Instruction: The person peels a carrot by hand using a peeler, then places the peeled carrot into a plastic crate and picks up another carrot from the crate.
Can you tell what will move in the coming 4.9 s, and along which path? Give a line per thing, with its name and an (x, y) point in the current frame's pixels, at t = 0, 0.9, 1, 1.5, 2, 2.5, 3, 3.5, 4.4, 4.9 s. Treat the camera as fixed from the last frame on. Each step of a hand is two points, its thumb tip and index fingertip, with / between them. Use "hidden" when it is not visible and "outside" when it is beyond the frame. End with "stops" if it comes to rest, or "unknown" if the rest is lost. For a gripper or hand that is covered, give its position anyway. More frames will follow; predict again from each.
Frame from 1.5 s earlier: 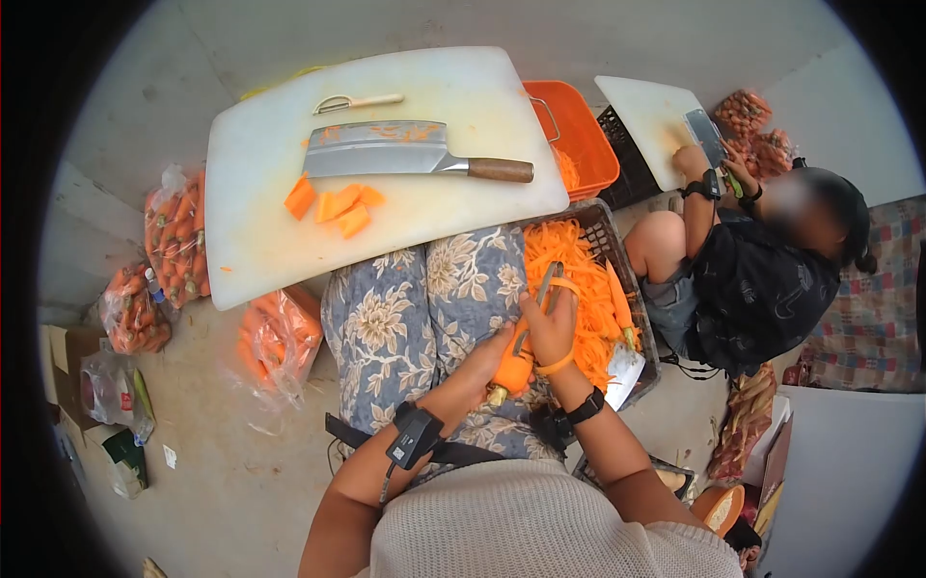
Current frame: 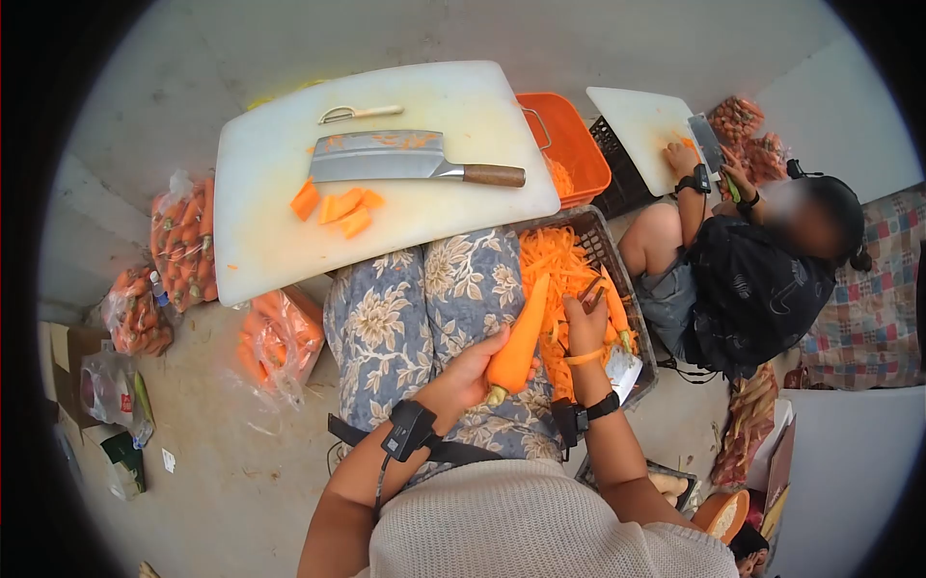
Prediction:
large carrot: (521, 341) (522, 352) (522, 349) (523, 345) (516, 339) (514, 358) (518, 352) (520, 347) (517, 343) (511, 364)
metal peeler: (587, 296) (551, 282) (552, 276) (552, 289) (541, 301) (527, 318) (553, 280) (552, 288) (570, 306) (521, 309)
right hand: (568, 297)/(581, 298) (536, 280)/(551, 282) (539, 266)/(547, 275) (542, 270)/(543, 277) (563, 301)/(561, 306) (512, 322)/(539, 309) (536, 278)/(549, 281) (545, 270)/(547, 276) (555, 306)/(558, 302) (504, 316)/(532, 300)

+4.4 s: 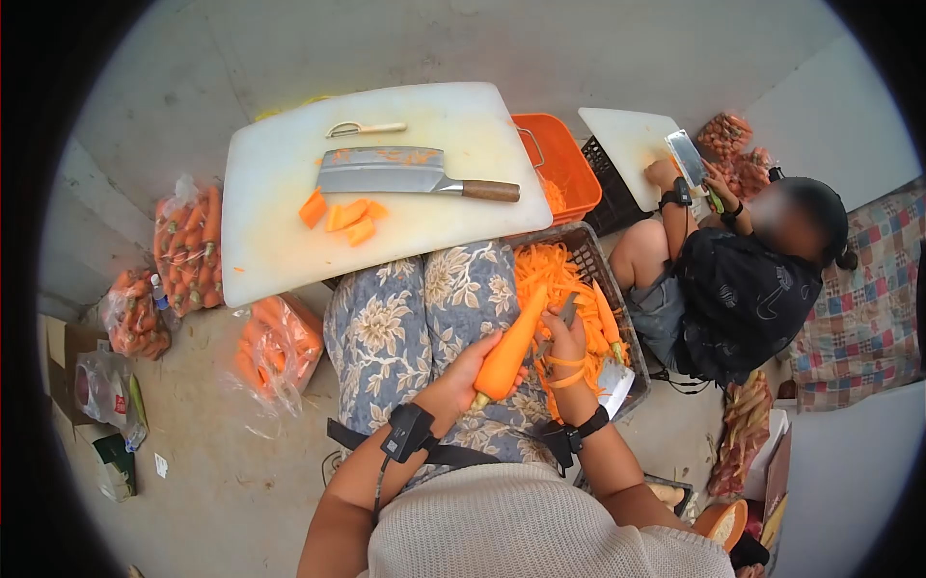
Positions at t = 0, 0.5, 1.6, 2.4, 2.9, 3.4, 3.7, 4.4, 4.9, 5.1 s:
large carrot: (512, 348) (507, 368) (515, 353) (517, 346) (516, 361) (516, 352) (517, 354) (517, 360) (515, 342) (518, 341)
metal peeler: (563, 314) (517, 316) (545, 300) (568, 319) (523, 321) (518, 314) (517, 315) (535, 295) (584, 309) (554, 321)
right hand: (548, 313)/(552, 310) (500, 322)/(527, 307) (537, 276)/(542, 287) (549, 318)/(559, 309) (511, 324)/(530, 311) (504, 316)/(524, 303) (504, 313)/(523, 308) (521, 297)/(528, 297) (570, 304)/(579, 307) (535, 317)/(552, 305)

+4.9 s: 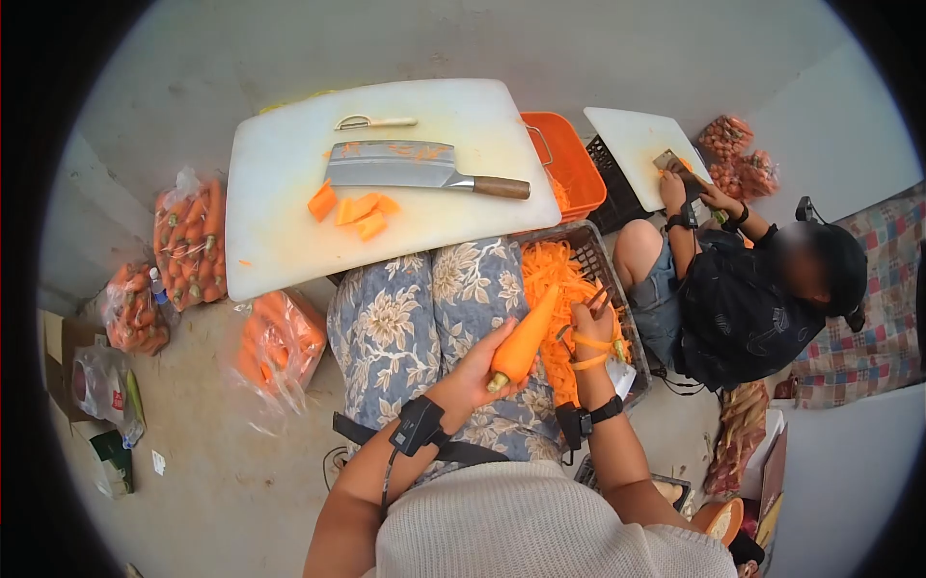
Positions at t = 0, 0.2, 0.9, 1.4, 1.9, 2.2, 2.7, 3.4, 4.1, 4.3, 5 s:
metal peeler: (590, 306) (564, 318) (544, 308) (545, 307) (561, 300) (575, 307) (542, 315) (550, 309) (548, 313) (547, 315) (544, 303)
left hand: (508, 322)/(534, 343) (513, 324)/(535, 335) (521, 318)/(539, 324) (519, 320)/(537, 326) (521, 326)/(536, 338) (507, 318)/(531, 334) (518, 323)/(535, 326) (522, 320)/(538, 325) (511, 315)/(532, 321) (515, 318)/(534, 322) (527, 319)/(545, 327)
right hand: (577, 301)/(585, 304) (546, 313)/(563, 302) (527, 311)/(546, 303) (530, 304)/(541, 307) (547, 294)/(553, 301) (560, 296)/(560, 300) (522, 319)/(542, 311) (532, 309)/(547, 304) (527, 316)/(545, 295) (524, 318)/(542, 301) (530, 309)/(544, 303)

